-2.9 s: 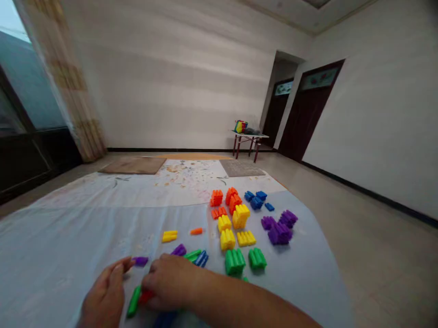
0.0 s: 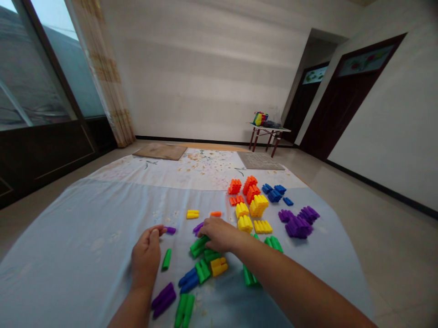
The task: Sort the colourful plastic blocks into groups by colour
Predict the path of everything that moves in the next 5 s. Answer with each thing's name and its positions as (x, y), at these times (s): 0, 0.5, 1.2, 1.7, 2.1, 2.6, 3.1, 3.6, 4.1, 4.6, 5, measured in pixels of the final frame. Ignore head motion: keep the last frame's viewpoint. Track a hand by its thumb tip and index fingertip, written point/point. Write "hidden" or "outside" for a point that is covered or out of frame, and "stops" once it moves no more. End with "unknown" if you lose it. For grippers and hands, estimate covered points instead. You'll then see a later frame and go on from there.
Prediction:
green two-peg block: (199, 242) (198, 234) (183, 233) (181, 236) (181, 235) (183, 236) (183, 237) (183, 238) (227, 232) (268, 254) (265, 268)
green two-peg block: (197, 251) (197, 251) (197, 251) (194, 239) (247, 216) (259, 243) (252, 269) stops
left hand: (157, 230)/(163, 228) (195, 242)/(193, 231) (186, 233)/(183, 229) (186, 237)/(181, 234) (186, 237)/(180, 233) (185, 235)/(179, 233) (184, 235)/(179, 234) (183, 236)/(180, 233) (224, 232)/(218, 228) (168, 219)/(171, 218) (159, 227)/(163, 225)
right hand: (207, 246)/(199, 238) (202, 240)/(199, 232) (201, 242)/(191, 239) (192, 247)/(197, 234) (249, 229)/(241, 207) (270, 259)/(259, 235) (263, 284)/(245, 260) (258, 248)/(251, 240) (225, 252)/(228, 225) (279, 266)/(264, 242) (276, 282)/(261, 254)

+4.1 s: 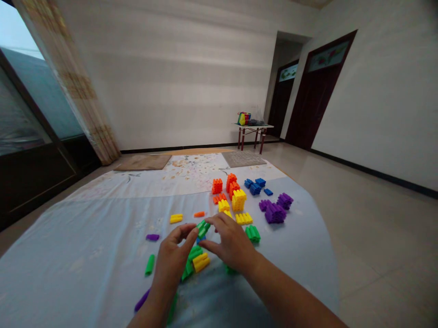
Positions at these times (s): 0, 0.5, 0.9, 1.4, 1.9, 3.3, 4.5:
green two-peg block: (203, 229) (243, 242) (241, 256) (241, 256) (241, 256) hidden hidden
green two-peg block: (195, 252) (195, 252) (195, 252) (195, 252) (203, 239) (190, 237) (237, 246)
purple two-peg block: (142, 302) (142, 302) (142, 302) (144, 306) (167, 257) stops
yellow two-peg block: (201, 262) (201, 262) (201, 262) (201, 262) (205, 256) stops
left hand: (198, 229)/(196, 227) (145, 226)/(151, 226) (139, 236)/(144, 234) (125, 242)/(134, 239) (125, 244)/(135, 241) (128, 242)/(136, 241) (130, 243)/(137, 241)
right hand: (200, 247)/(202, 222) (253, 251)/(239, 232) (251, 266)/(238, 244) outside/(128, 319) (162, 267)/(164, 254) (196, 239)/(189, 234) (232, 260)/(232, 235)

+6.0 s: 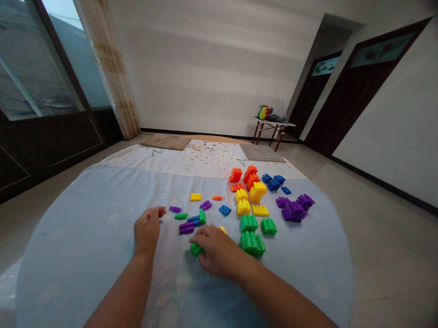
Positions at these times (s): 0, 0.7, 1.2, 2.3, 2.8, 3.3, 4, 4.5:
green two-peg block: (203, 216) (203, 216) (203, 216) (203, 213) (213, 215) (206, 216) (250, 233) (251, 228)
green two-peg block: (197, 248) (258, 222) (256, 237) (256, 240) (256, 240) hidden hidden hidden
left hand: (157, 208)/(163, 210) (157, 209)/(162, 208) (158, 209)/(162, 208) (207, 215)/(199, 216) (178, 204)/(178, 206) (163, 207)/(168, 207) stops
right hand: (199, 257)/(190, 242) (264, 235)/(257, 211) (266, 250)/(254, 225) (277, 216)/(270, 214) (240, 214)/(234, 209) (210, 222)/(203, 212) (256, 245)/(245, 227) (248, 241)/(239, 217)

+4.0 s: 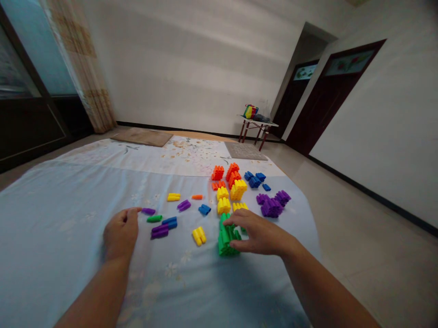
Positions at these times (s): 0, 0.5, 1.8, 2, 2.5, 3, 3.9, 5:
green single-peg block: (155, 219) (155, 219) (155, 219) (155, 219) (150, 221) (148, 222) (237, 236) (238, 239)
right hand: (233, 246)/(223, 228) (224, 242)/(216, 218) (232, 254)/(221, 229) (230, 252)/(220, 225) (147, 236)/(147, 225) (150, 231)/(150, 221) (239, 247)/(241, 241) (156, 241)/(155, 229)

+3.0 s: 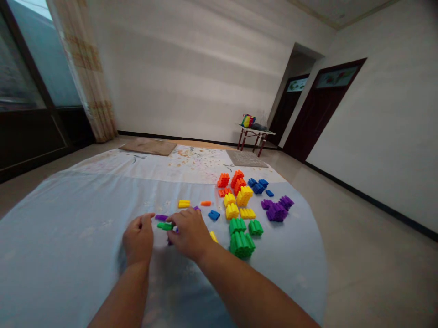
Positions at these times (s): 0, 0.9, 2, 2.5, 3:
green single-peg block: (165, 226) (248, 239) (250, 241) (250, 241) hidden
purple two-peg block: (170, 241) (170, 241) (173, 239) (168, 242) (183, 205)
left hand: (148, 216)/(154, 214) (148, 216)/(151, 214) (149, 216)/(154, 215) (150, 215)/(154, 214) (164, 214)/(169, 213)
right hand: (170, 233)/(169, 225) (252, 247)/(253, 242) (174, 244)/(172, 233) (168, 245)/(170, 236) (179, 206)/(182, 199)

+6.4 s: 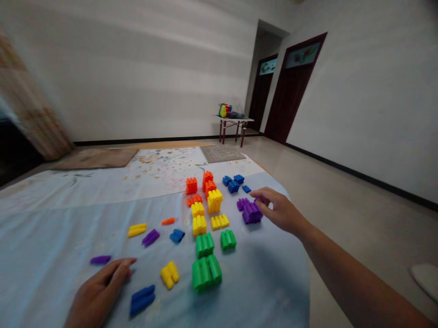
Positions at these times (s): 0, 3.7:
left hand: (128, 264)/(130, 264) (92, 268)/(101, 265)
right hand: (256, 204)/(247, 197) (244, 174)/(237, 171)

